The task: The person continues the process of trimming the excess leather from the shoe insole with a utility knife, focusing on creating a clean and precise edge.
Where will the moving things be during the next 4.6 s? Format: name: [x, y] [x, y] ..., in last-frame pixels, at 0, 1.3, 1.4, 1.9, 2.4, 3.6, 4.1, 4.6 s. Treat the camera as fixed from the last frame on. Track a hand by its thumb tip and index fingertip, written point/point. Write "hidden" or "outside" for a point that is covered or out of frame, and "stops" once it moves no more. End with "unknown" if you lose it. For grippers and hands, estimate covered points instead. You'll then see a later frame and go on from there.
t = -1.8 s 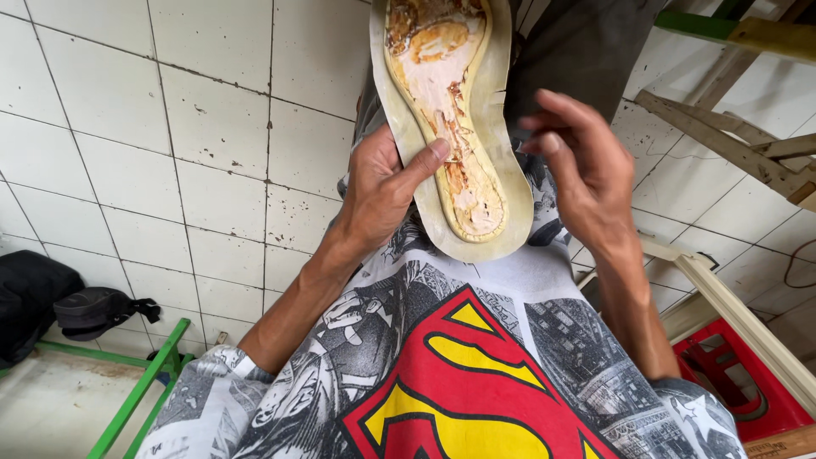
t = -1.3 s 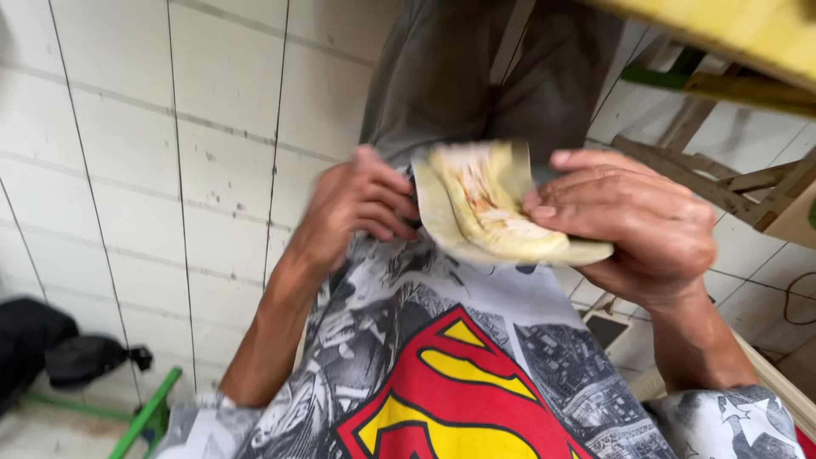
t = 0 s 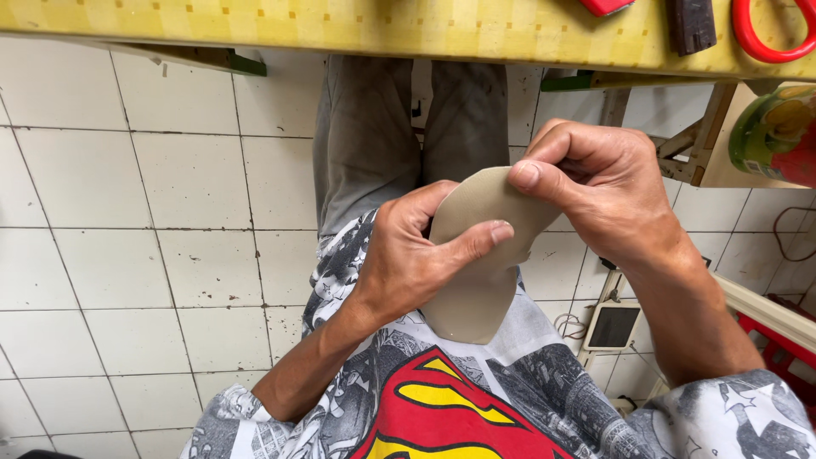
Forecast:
beige leather-covered shoe insole: [482, 255] [471, 194] [451, 190] [403, 191] [392, 211] [405, 223] [416, 203] [416, 210]
left hand: [508, 238]/[492, 218] [498, 229]/[444, 170] [474, 214]/[434, 177] [403, 214]/[387, 196] [402, 242]/[334, 195] [418, 240]/[409, 226] [405, 216]/[397, 204] [402, 220]/[398, 209]
right hand: [516, 177]/[533, 198] [497, 168]/[514, 181] [470, 167]/[485, 177] [430, 146]/[407, 142] [446, 196]/[425, 209] [435, 201]/[438, 222] [500, 181]/[455, 190] [457, 186]/[454, 202]

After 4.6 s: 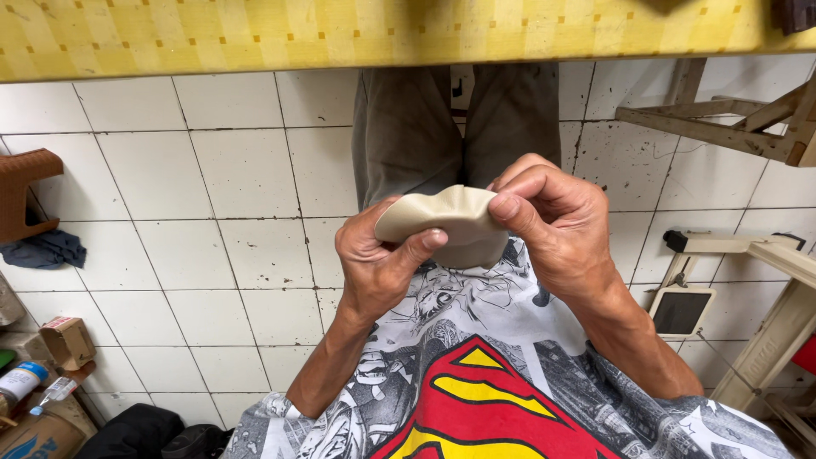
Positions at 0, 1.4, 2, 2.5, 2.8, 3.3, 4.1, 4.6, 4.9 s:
beige leather-covered shoe insole: [453, 227] [439, 217] [442, 232] [442, 234] [441, 234] [446, 243] [449, 221] stops
left hand: [438, 238]/[434, 225] [429, 193]/[416, 201] [434, 206]/[422, 211] [424, 202]/[421, 196] [418, 200]/[418, 192] [425, 217]/[425, 205] [436, 191]/[428, 182] [443, 198]/[439, 191] [442, 199]/[438, 190]
right hand: [495, 202]/[493, 217] [503, 173]/[463, 173] [475, 191]/[475, 209] [458, 203]/[461, 191] [460, 203]/[456, 184] [466, 198]/[467, 203] [483, 179]/[462, 188] [488, 200]/[478, 200] [479, 207]/[470, 203]

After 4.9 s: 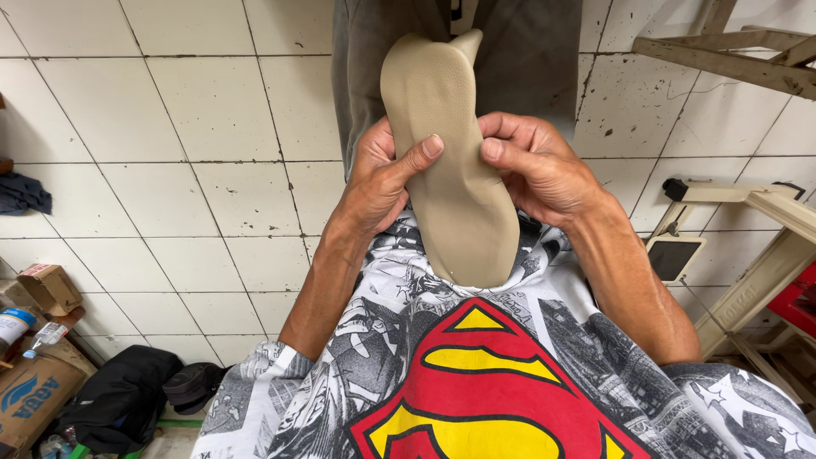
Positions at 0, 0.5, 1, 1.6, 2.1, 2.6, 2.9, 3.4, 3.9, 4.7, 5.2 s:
beige leather-covered shoe insole: [451, 162] [454, 174] [455, 174] [451, 184] [457, 185] [454, 187] [454, 187] [457, 189] [469, 189] [523, 101] [530, 113]
left hand: [442, 140]/[437, 128] [439, 141]/[442, 131] [444, 147]/[443, 137] [446, 162]/[445, 153] [459, 175]/[450, 164] [452, 169]/[448, 163] [453, 173]/[448, 167] [461, 180]/[451, 172] [445, 209]/[438, 141] [547, 173]/[546, 164] [554, 170]/[543, 165]
right hand: [485, 151]/[473, 145] [472, 149]/[478, 143] [477, 169]/[477, 162] [467, 179]/[472, 179] [480, 202]/[475, 192] [471, 204]/[470, 193] [476, 221]/[469, 204] [486, 220]/[479, 190] [540, 206]/[527, 127] [580, 191]/[594, 178] [602, 209]/[594, 202]

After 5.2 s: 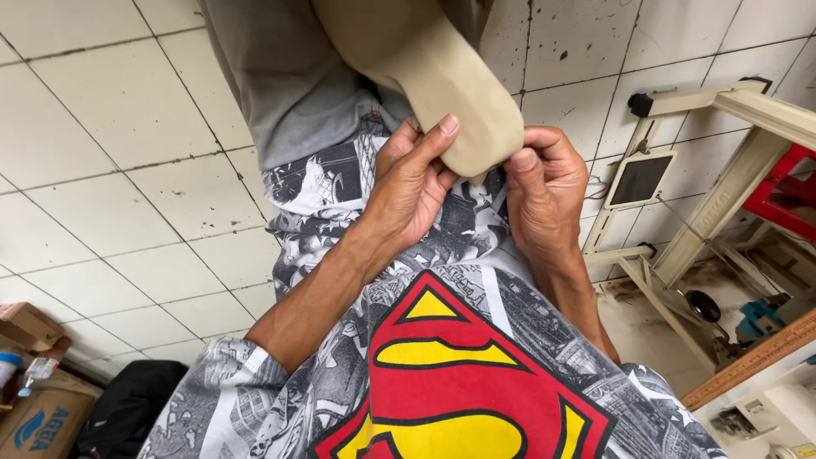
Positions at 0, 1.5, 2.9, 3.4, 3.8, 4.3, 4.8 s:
beige leather-covered shoe insole: [418, 57] [395, 37] [389, 42] [386, 26] [386, 29] [394, 39] [389, 42]
left hand: [454, 123]/[448, 118] [432, 113]/[453, 107] [428, 119]/[442, 107] [413, 115]/[434, 107] [413, 115]/[435, 107] [414, 124]/[436, 117] [409, 132]/[429, 126]
right hand: [521, 158]/[515, 150] [484, 120]/[459, 116] [480, 109]/[468, 127] [504, 112]/[469, 107] [480, 130]/[469, 130] [471, 127]/[461, 136] [449, 140]/[454, 133]

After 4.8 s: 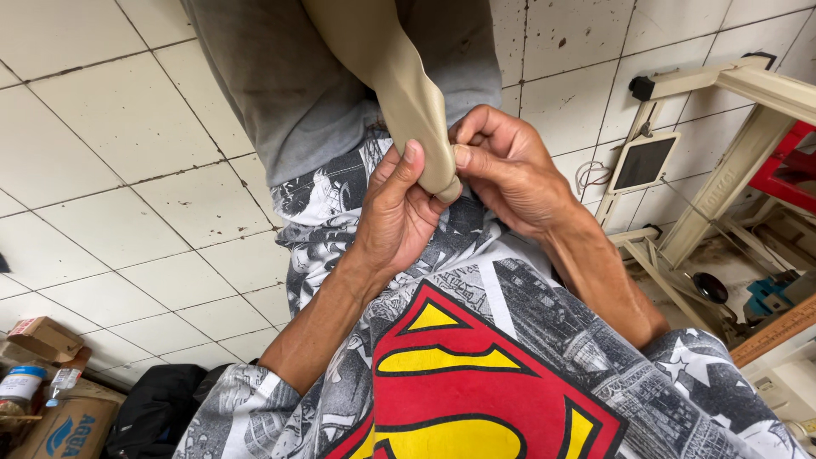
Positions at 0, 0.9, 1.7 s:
beige leather-covered shoe insole: [391, 66] [391, 69] [381, 81]
left hand: [415, 150]/[433, 143] [415, 155]/[439, 141] [391, 169]/[416, 159]
right hand: [454, 159]/[459, 151] [456, 128]/[457, 123] [429, 153]/[426, 141]

